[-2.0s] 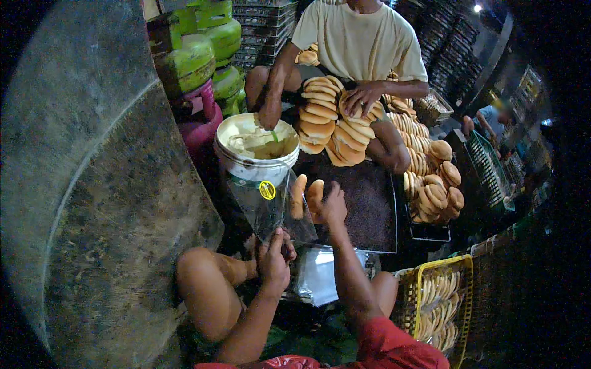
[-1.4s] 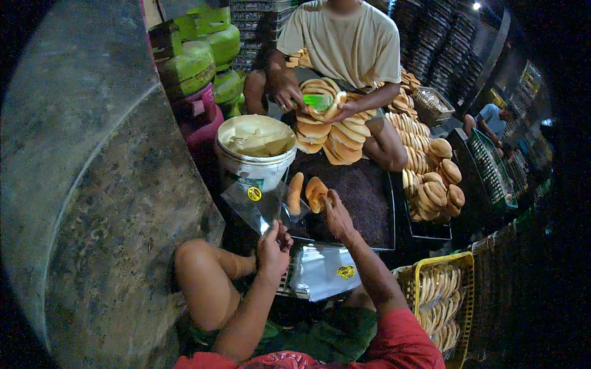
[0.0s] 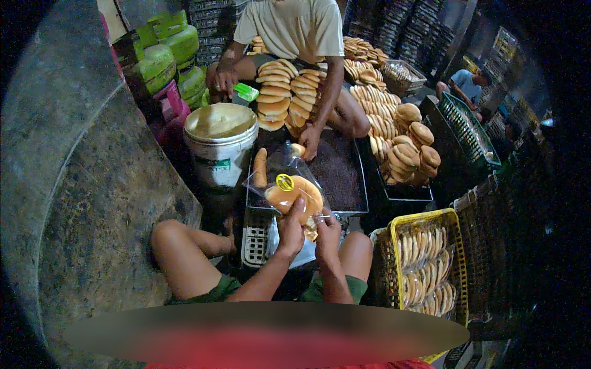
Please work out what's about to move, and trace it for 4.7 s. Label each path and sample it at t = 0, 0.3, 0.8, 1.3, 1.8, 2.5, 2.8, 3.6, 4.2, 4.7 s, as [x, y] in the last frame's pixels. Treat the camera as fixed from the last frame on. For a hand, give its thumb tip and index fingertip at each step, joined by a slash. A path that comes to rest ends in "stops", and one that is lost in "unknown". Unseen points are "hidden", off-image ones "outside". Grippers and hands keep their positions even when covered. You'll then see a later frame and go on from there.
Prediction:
golden bread bun: [295, 196] [293, 199] [292, 201] [295, 194] [452, 279] [437, 252] hidden hidden hidden hidden
clear plastic bag with yellow logo: [288, 187] [284, 190] [278, 188] [295, 189] [454, 278] [437, 251] hidden hidden hidden hidden
golden bread bun: hidden [277, 166] [277, 166] [277, 166] [277, 166] [277, 166] [257, 168] [304, 193] [310, 200] [311, 206]
clear plastic bag with yellow logo: hidden hidden hidden hidden [287, 232] [267, 187] [203, 172] [269, 187] [287, 185] [305, 197]
left hand: [290, 195]/[290, 191] [286, 195]/[293, 191] [269, 195]/[283, 189] [312, 213]/[312, 206] [267, 229]/[261, 217] [266, 208]/[264, 214] [210, 188]/[219, 193] [270, 186]/[281, 186] [309, 212]/[307, 206] [324, 217]/[324, 215]
right hand: [315, 215]/[318, 205] [310, 227]/[321, 208] [313, 225]/[312, 220] [343, 223]/[345, 218] [449, 283]/[457, 286] [423, 246]/[433, 243] [257, 157]/[273, 151] [322, 198]/[324, 194] [324, 207]/[327, 203] [329, 230]/[330, 224]

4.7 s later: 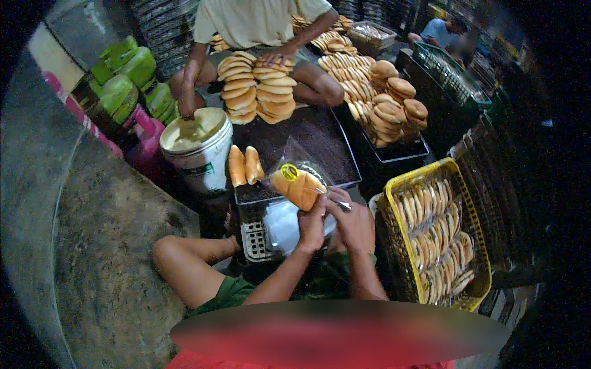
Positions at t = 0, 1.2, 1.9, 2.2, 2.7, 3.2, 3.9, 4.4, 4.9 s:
golden bread bun: [253, 165] [262, 163] [318, 189] [325, 187] [327, 183] [330, 180] [462, 284] hidden hidden
clear plastic bag with yellow logo: hidden [258, 182] [257, 164] [283, 170] [311, 167] [335, 174] [463, 284] hidden hidden
golden bread bun: hidden hidden hidden hidden hidden [256, 163] [256, 163] [256, 163] [285, 167]
clear plastic bag with yellow logo: hidden hidden hidden hidden hidden hidden [299, 219] [200, 163] [205, 167]
left hand: [322, 195]/[322, 194] [253, 197]/[260, 204] [265, 177]/[269, 179] [273, 176]/[287, 172] [334, 196]/[327, 184] [346, 199]/[346, 195] [285, 206]/[279, 208] [208, 178]/[214, 181] [223, 175]/[231, 178]
right hand: [329, 208]/[330, 201] [253, 148]/[264, 147] [336, 214]/[334, 192] [342, 194]/[337, 193] [344, 199]/[338, 197] [393, 206]/[394, 198] [443, 302]/[456, 303] [278, 165]/[292, 160] [296, 163]/[296, 168]

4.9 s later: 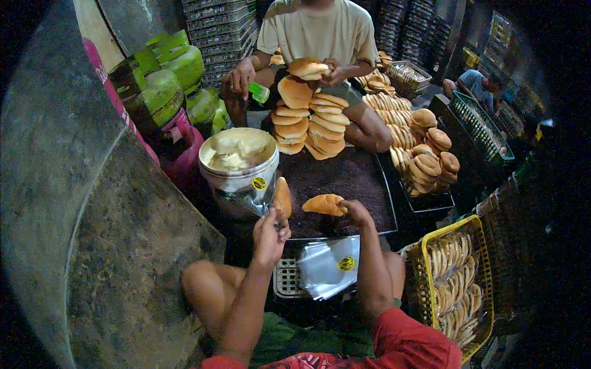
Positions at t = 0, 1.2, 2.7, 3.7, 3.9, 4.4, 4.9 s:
golden bread bun: [325, 205] [339, 220] hidden hidden hidden hidden hidden
clear plastic bag with yellow logo: [256, 195] [340, 210] hidden hidden hidden hidden hidden
left hand: [274, 207]/[282, 212] [339, 223]/[344, 221] [372, 252]/[374, 249] [387, 255]/[383, 257] [399, 248]/[390, 260] [402, 277]/[396, 282] [452, 230]/[449, 230]
right hand: [336, 202]/[334, 206] [349, 244]/[352, 240] unknown

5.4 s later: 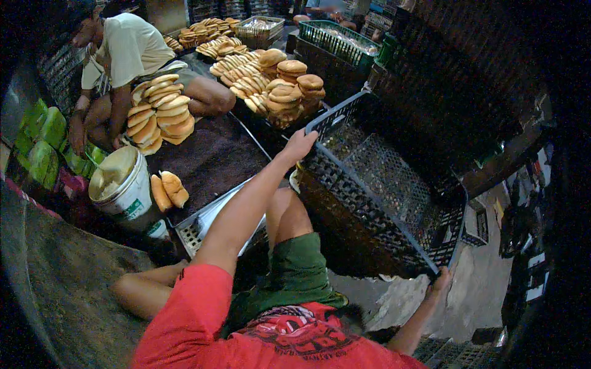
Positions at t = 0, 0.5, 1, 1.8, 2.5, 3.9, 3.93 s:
black plastic crate: [383, 183] [384, 186] [374, 190] [360, 177] stops
golden bread bun: [174, 188] [174, 188] [174, 188] [174, 188] [174, 188] [189, 185] [187, 184]
clear plastic bag with yellow logo: hidden hidden hidden [233, 215] [230, 222] [147, 185] [148, 183]
left hand: [315, 134]/[314, 139] [289, 139]/[295, 149] [284, 155]/[289, 158] [223, 211]/[220, 211] [210, 222]/[206, 222] [164, 190]/[168, 186] [167, 188]/[170, 184]
right hand: [441, 267]/[447, 261] [419, 284]/[414, 278] [404, 282]/[406, 278] [281, 205]/[282, 193] [262, 219]/[263, 210] [199, 181]/[200, 175] [198, 181]/[199, 174]

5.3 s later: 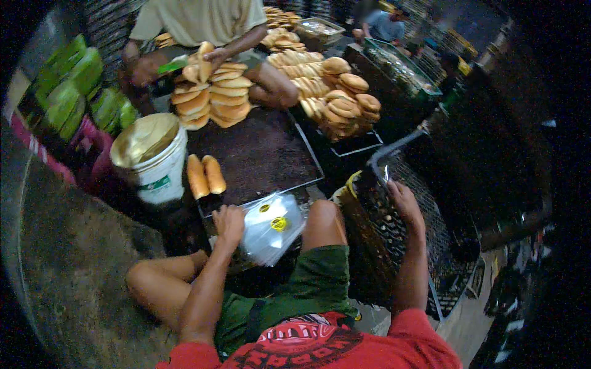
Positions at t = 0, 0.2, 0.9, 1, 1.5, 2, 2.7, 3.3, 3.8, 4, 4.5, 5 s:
golden bread bun: [214, 174] [214, 174] [227, 178] [234, 176] [228, 180] [226, 170] [297, 174] [391, 189] [390, 182] [395, 188] stops
clear plastic bag with yellow logo: [263, 214] [248, 174] [158, 143] [162, 152] [176, 179] [214, 162] [296, 169] [392, 191] [390, 182] hidden hidden hidden
golden bread bun: hidden hidden hidden hidden [211, 169] [211, 169] [211, 169] [211, 169] [211, 169] [211, 169] [232, 175] [235, 176]
clear plastic bag with yellow logo: hidden hidden hidden hidden hidden hidden hidden [260, 201] [225, 166] [167, 177] [148, 161] [187, 176]
left hand: [245, 211]/[239, 210] [236, 193]/[235, 197] [173, 168]/[180, 166] [182, 166]/[187, 163] [181, 182]/[193, 178] [235, 177]/[229, 170] [281, 211]/[271, 199] [244, 210]/[236, 206] [216, 176]/[218, 174] [160, 171]/[165, 166] [161, 172]/[171, 168] [189, 182]/[200, 181]
right hand: [387, 183]/[386, 186] [388, 173]/[386, 183] [223, 162]/[232, 159] [239, 162]/[243, 158] [245, 181]/[244, 179] [243, 179]/[242, 171] [313, 170]/[314, 167] [388, 194]/[385, 188] [392, 186]/[395, 183] [306, 168]/[310, 159] [236, 156]/[243, 160] [261, 169]/[256, 167]

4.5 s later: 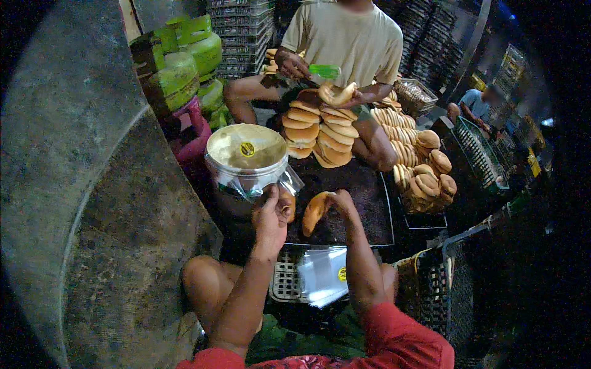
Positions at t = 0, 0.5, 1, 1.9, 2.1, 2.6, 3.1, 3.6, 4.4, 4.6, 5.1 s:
golden bread bun: [316, 212] [329, 217] [327, 215] [412, 241] [486, 254] hidden hidden hidden hidden hidden hidden
clear plastic bag with yellow logo: [259, 172] [279, 198] [322, 188] [410, 232] [488, 247] hidden hidden hidden hidden hidden hidden
golden bread bun: hidden hidden hidden [304, 209] [304, 209] [304, 209] [303, 209] [332, 230] [329, 230] [328, 221] [307, 212]
clear plastic bag with yellow logo: hidden hidden hidden [339, 277] [330, 273] [330, 217] [274, 179] [267, 195] [291, 196] [314, 192] [315, 206]
left hand: [269, 187]/[279, 187] [281, 204]/[288, 207] [330, 220]/[326, 213] [338, 262]/[330, 248] [313, 265]/[309, 254] [318, 228]/[311, 224] [285, 198]/[289, 202] [281, 204]/[283, 205] [317, 213]/[315, 209] [331, 224]/[327, 214] [320, 223]/[323, 215]
right hand: [325, 196]/[328, 202] [351, 219]/[345, 215] [340, 229]/[336, 223] [414, 246]/[410, 244] [485, 258]/[487, 250] [453, 248]/[460, 239] [300, 188]/[309, 193] [343, 224]/[340, 225] [343, 232]/[336, 225] [343, 229]/[338, 219] [338, 237]/[341, 231]

